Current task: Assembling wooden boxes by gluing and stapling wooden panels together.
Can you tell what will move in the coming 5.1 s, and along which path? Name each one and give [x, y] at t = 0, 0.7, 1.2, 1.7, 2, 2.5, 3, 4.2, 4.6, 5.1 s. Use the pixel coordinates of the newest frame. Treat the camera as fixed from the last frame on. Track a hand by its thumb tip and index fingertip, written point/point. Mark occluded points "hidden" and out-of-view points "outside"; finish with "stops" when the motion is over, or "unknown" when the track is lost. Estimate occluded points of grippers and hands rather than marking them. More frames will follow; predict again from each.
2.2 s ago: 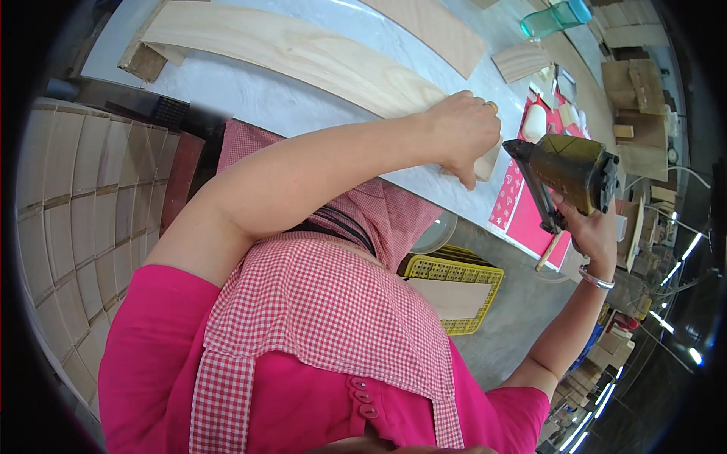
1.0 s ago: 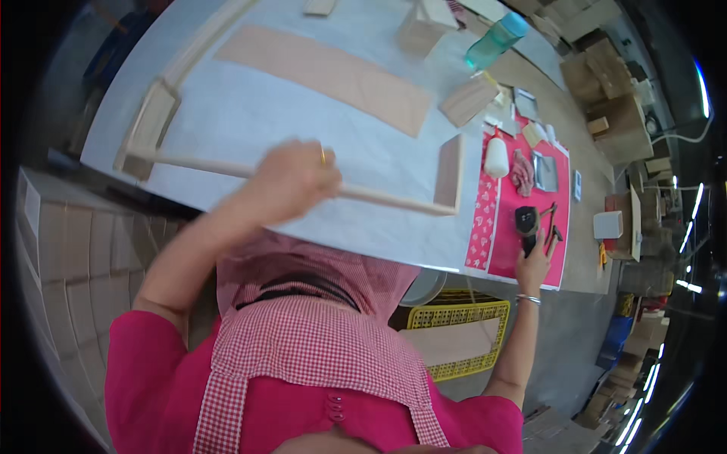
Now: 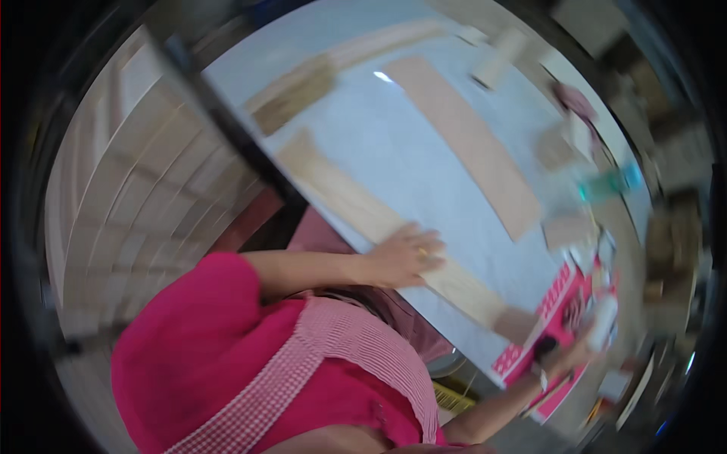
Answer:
white glue bottle with red nozzle: [602, 320] [369, 192] [365, 181] [387, 166] [418, 197] [552, 370] [534, 377] [569, 326] [572, 286] [574, 293]
U-shaped wooden box frame: [392, 236] [408, 245] [404, 244] [410, 252] [410, 249] [393, 219] hidden [393, 225] [389, 211] [389, 211]
long pale wooden plank with dark streak: [352, 53] [352, 53] [352, 53] [352, 53] [352, 53] [352, 53] [352, 53] [352, 53] [352, 53] [378, 47]
left hand: [422, 286]/[442, 262] [431, 276]/[446, 229] [434, 279]/[446, 233] [427, 279]/[440, 233] [417, 276]/[433, 235] [386, 235]/[412, 204] unknown
right hand: [591, 317]/[605, 326] [376, 205]/[418, 177] [377, 187]/[411, 170] [395, 177]/[428, 162] [423, 216]/[460, 200] [561, 391]/[570, 378] [541, 384]/[558, 373] [561, 334]/[568, 340] [568, 284]/[573, 295] [558, 345]/[551, 355]

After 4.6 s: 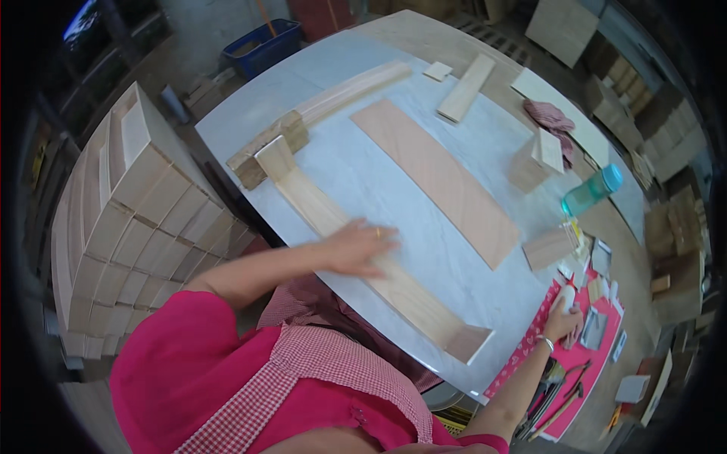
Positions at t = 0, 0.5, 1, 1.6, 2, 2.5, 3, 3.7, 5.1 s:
long pale wooden plank with dark streak: [341, 94] [348, 95] [346, 68] [448, 188] [433, 205] [419, 208] [431, 236] [397, 264] [383, 269]
left hand: [380, 272]/[394, 239] [324, 123]/[311, 109] [323, 79]/[312, 64] [375, 157]/[390, 152] [455, 343]/[505, 301] [489, 371]/[533, 335] [501, 367]/[514, 359] [407, 403]/[463, 371] [366, 318]/[386, 297]
right hand: [562, 298]/[569, 308] [558, 361]/[553, 372] [570, 342]/[565, 352] [578, 339]/[581, 319] [531, 363]/[545, 350] [516, 364]/[532, 348] [503, 375]/[520, 358] [456, 395]/[454, 383] [424, 379]/[431, 374]

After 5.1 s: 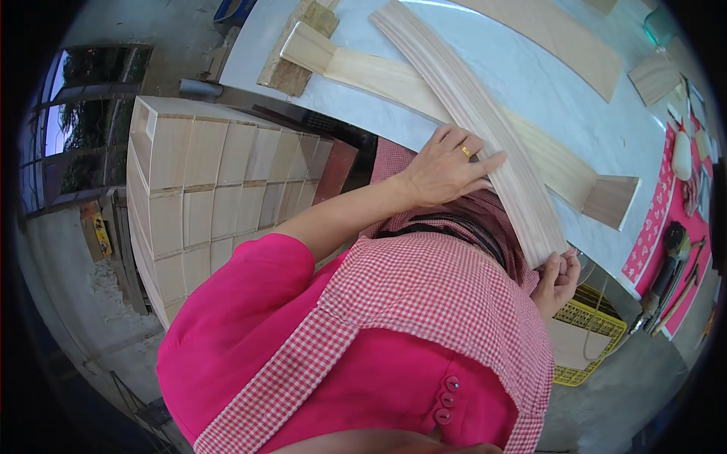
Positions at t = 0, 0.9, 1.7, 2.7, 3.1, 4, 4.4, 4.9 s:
U-shaped wooden box frame: [437, 104] [437, 104] [437, 104] [437, 104] [437, 104] [437, 104] [408, 100] [453, 125]
long pale wooden plank with dark streak: [483, 125] [495, 119] [501, 113] [508, 128] [506, 118] [461, 69] [384, 58] [469, 92]
left hand: [482, 189]/[499, 156] [502, 169]/[518, 149] [458, 124]/[488, 107] [465, 136]/[483, 119] [482, 156]/[475, 148] [538, 257]/[578, 235] [548, 215]/[579, 157] [582, 205]/[613, 145]
right hand: [558, 256]/[563, 248] [564, 257]/[570, 243] [543, 251]/[539, 250] [544, 248]/[535, 250] [546, 249]/[536, 245] [587, 240]/[611, 217] [573, 197]/[600, 163] [563, 188]/[598, 150]

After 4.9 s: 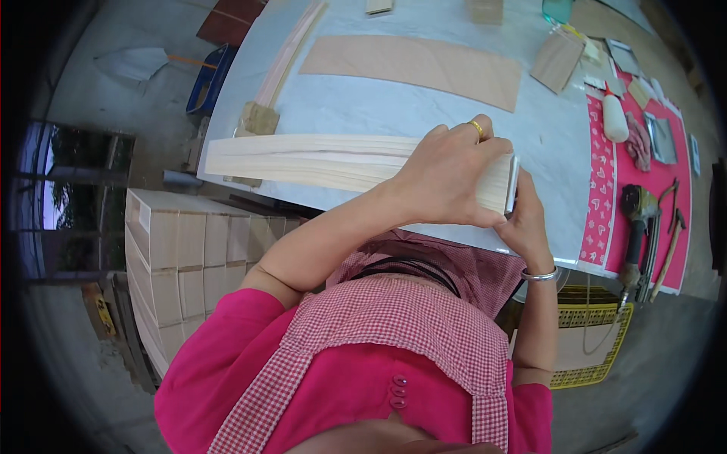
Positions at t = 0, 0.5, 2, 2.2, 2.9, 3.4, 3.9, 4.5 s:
pneumatic staple gun: [638, 230] [638, 230] [638, 230] [638, 230] [641, 215] [649, 210] [620, 219] [617, 216]
U-shaped wooden box frame: [369, 187] [374, 181] hidden hidden [357, 180] stops
long pale wooden plank with dark streak: [358, 161] [381, 157] [391, 158] [388, 158] [363, 152] [366, 142] stops
left hand: [491, 217]/[504, 151] [495, 214]/[507, 149] [490, 214]/[506, 150] [489, 212]/[505, 150] [509, 211]/[517, 150] [517, 213]/[522, 152] [516, 212]/[518, 162] [517, 212]/[514, 161]
right hand: [488, 207]/[510, 160] [477, 211]/[505, 162] [504, 210]/[519, 162] [502, 237]/[512, 190] [626, 247]/[650, 232] [635, 245]/[644, 239] [610, 265]/[628, 216] [606, 258]/[622, 212]

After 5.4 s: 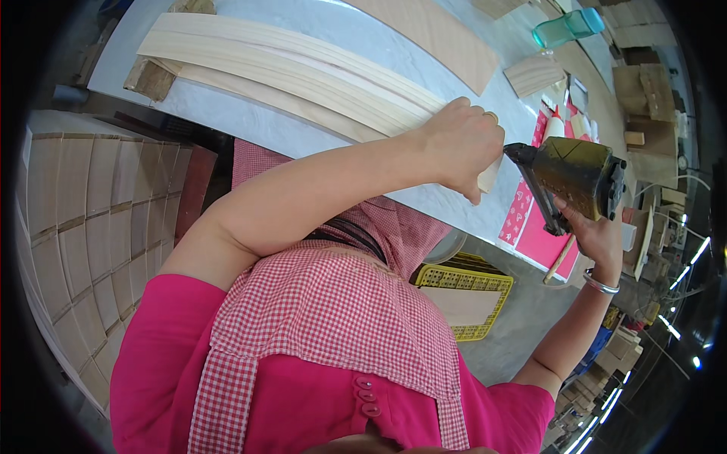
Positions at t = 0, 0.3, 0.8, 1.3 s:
pneumatic staple gun: [568, 179] [571, 175] [582, 228] [593, 247]
U-shaped wooden box frame: [309, 111] [309, 111] [309, 111] [437, 164]
long pale wooden plank with dark streak: [324, 74] [322, 76] [330, 75] [459, 120]
left hand: [471, 194]/[477, 147] [470, 195]/[477, 147] [331, 147]/[324, 126] [460, 196]/[473, 175]
right hand: [556, 205]/[574, 178] [558, 200]/[574, 174] [566, 248]/[587, 228] [588, 263]/[603, 248]

